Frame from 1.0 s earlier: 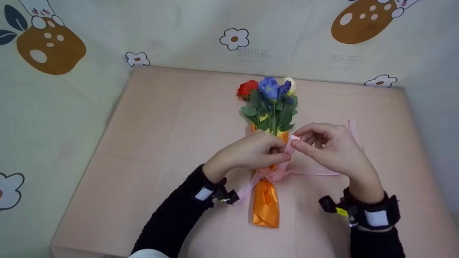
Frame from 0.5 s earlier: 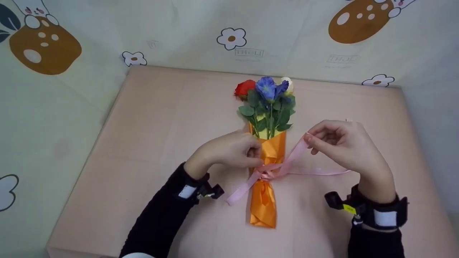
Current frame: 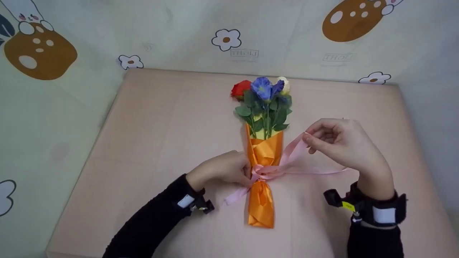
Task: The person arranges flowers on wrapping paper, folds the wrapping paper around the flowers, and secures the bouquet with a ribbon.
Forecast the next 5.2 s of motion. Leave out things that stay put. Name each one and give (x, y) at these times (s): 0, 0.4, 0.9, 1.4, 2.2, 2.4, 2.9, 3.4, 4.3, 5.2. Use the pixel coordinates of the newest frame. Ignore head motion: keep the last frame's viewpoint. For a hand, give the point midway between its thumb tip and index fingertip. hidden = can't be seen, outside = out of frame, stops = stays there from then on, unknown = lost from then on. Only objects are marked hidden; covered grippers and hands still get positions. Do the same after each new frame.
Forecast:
pink satin ribbon: (270, 171) (269, 172) (268, 173) (269, 175) (271, 178) (271, 179) (271, 184) (273, 189) (275, 191) (278, 192)
left hand: (246, 186) (251, 184) (217, 181) (246, 162) (253, 174) (254, 173) (257, 180) (267, 186) (273, 187) (274, 189)
right hand: (301, 142) (300, 143) (287, 158) (285, 171) (291, 174) (294, 176) (296, 178) (285, 182) stops

